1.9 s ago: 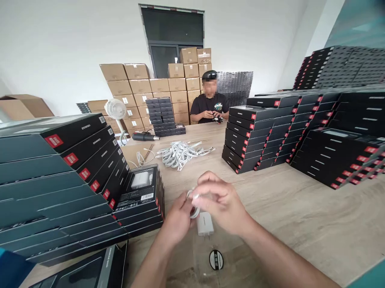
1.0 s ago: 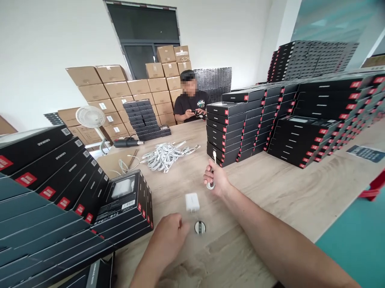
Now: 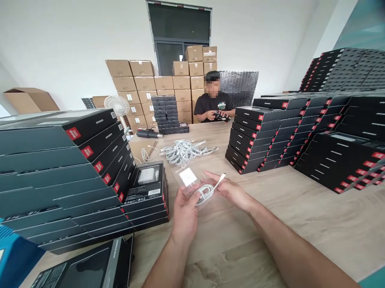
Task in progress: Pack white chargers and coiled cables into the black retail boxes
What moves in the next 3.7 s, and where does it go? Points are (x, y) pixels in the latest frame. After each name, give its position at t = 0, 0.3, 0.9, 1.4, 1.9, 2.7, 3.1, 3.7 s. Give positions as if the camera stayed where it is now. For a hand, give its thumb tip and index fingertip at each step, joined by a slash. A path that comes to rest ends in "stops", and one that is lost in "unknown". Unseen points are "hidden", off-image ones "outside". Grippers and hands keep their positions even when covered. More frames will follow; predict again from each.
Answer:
coiled white cable: (205, 194) (205, 196) (199, 204) (202, 207) (202, 208) (198, 214) stops
clear tray with white charger: (194, 185) (201, 184) (193, 196) (197, 197) (189, 202) (181, 205) (181, 205) (178, 209)
left hand: (202, 191)/(194, 184) (203, 191)/(195, 185) (195, 191)/(190, 179) (196, 190)/(190, 178) (196, 189)/(192, 179) (198, 195)/(194, 187) stops
right hand: (210, 185)/(203, 174) (206, 190)/(202, 181) (211, 186)/(206, 180) (207, 184)/(210, 181) (205, 184)/(201, 183) (202, 189)/(196, 192) (204, 192)/(199, 195) (204, 193)/(199, 195)

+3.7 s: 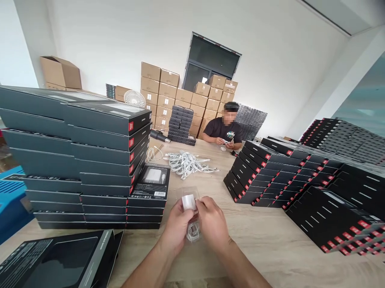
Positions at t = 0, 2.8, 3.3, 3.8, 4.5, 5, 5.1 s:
coiled white cable: (193, 231) (197, 220) (193, 225) (189, 231) (195, 227) (194, 224) (192, 220)
right hand: (201, 208)/(196, 209) (200, 205)/(191, 203) (201, 208)/(193, 196) (201, 212)/(190, 204) (208, 208)/(199, 195) (199, 208)/(196, 195) (199, 207)/(195, 194)

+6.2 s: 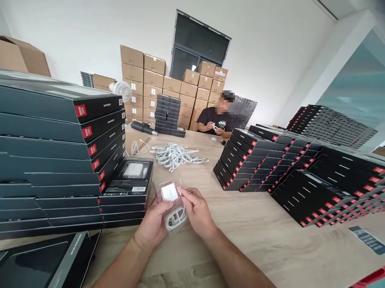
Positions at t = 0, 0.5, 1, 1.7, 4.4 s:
coiled white cable: (176, 218) (178, 213) (182, 208) (175, 216) (194, 188)
clear tray with white charger: (172, 204) (175, 199) (177, 196) (173, 203) (201, 183)
black retail box: (45, 260) (45, 260) (45, 260) (45, 260) (167, 258)
left hand: (177, 199)/(173, 182) (178, 199)/(173, 182) (181, 199)/(178, 181) (175, 208)/(180, 189) (191, 278)/(192, 227)
right hand: (185, 196)/(178, 186) (186, 199)/(181, 185) (190, 192)/(186, 181) (184, 200)/(183, 185) (214, 182)/(216, 177)

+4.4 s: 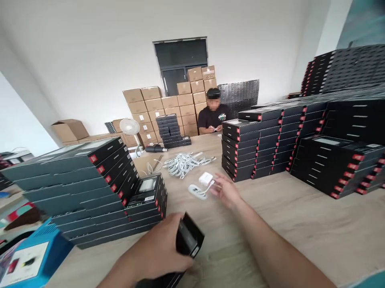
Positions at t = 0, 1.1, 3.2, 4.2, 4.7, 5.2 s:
coiled white cable: (197, 191) (200, 184) (186, 210) hidden hidden hidden
clear tray with white charger: (202, 185) (206, 176) (186, 206) (152, 182) hidden hidden
black retail box: (179, 252) (187, 212) (187, 203) (156, 189) (140, 194) (140, 186)
left hand: (191, 262)/(190, 223) (202, 204)/(192, 173) (177, 195)/(183, 193) unknown
right hand: (213, 181)/(215, 176) (219, 170)/(222, 165) (194, 190)/(193, 190) (157, 166)/(161, 165) (139, 216)/(139, 189) (244, 159)/(244, 151)

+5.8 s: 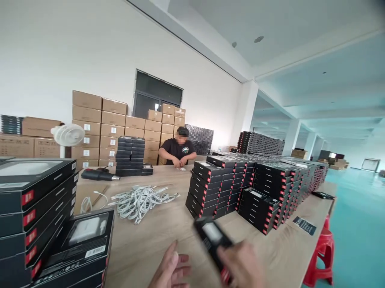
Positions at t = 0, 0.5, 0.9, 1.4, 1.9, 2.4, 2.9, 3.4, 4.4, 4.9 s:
black retail box: hidden (166, 262) (167, 273) outside outside outside outside outside stops
clear tray with white charger: hidden (162, 264) hidden hidden hidden hidden (153, 285) outside outside outside
left hand: (173, 250)/(182, 250) (164, 258)/(151, 240) (172, 285)/(160, 246) outside/(171, 263) outside/(174, 269) outside/(152, 253) outside outside/(161, 272) outside outside

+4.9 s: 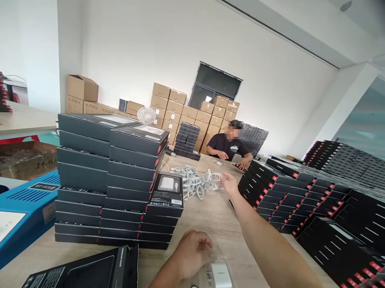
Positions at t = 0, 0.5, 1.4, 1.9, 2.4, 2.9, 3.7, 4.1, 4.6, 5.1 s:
coiled white cable: (216, 178) (212, 176) (224, 227) (224, 220) (222, 220) (220, 216) (219, 221) (222, 228) (217, 228) (218, 230)
left hand: (209, 257)/(213, 252) (208, 241)/(210, 233) (225, 233)/(223, 241) (219, 222)/(214, 237) (221, 219)/(213, 232) (219, 217)/(213, 231) (223, 221)/(215, 235) (228, 232)/(216, 237) (226, 234)/(212, 240) (226, 235)/(216, 242)
right hand: (221, 172)/(220, 171) (215, 175)/(215, 174) (233, 214)/(225, 217) (239, 213)/(229, 220) (225, 223)/(223, 232) (238, 213)/(233, 212) (234, 217)/(230, 209) (233, 237)/(227, 236) (227, 229)/(223, 230) (228, 232)/(225, 231)

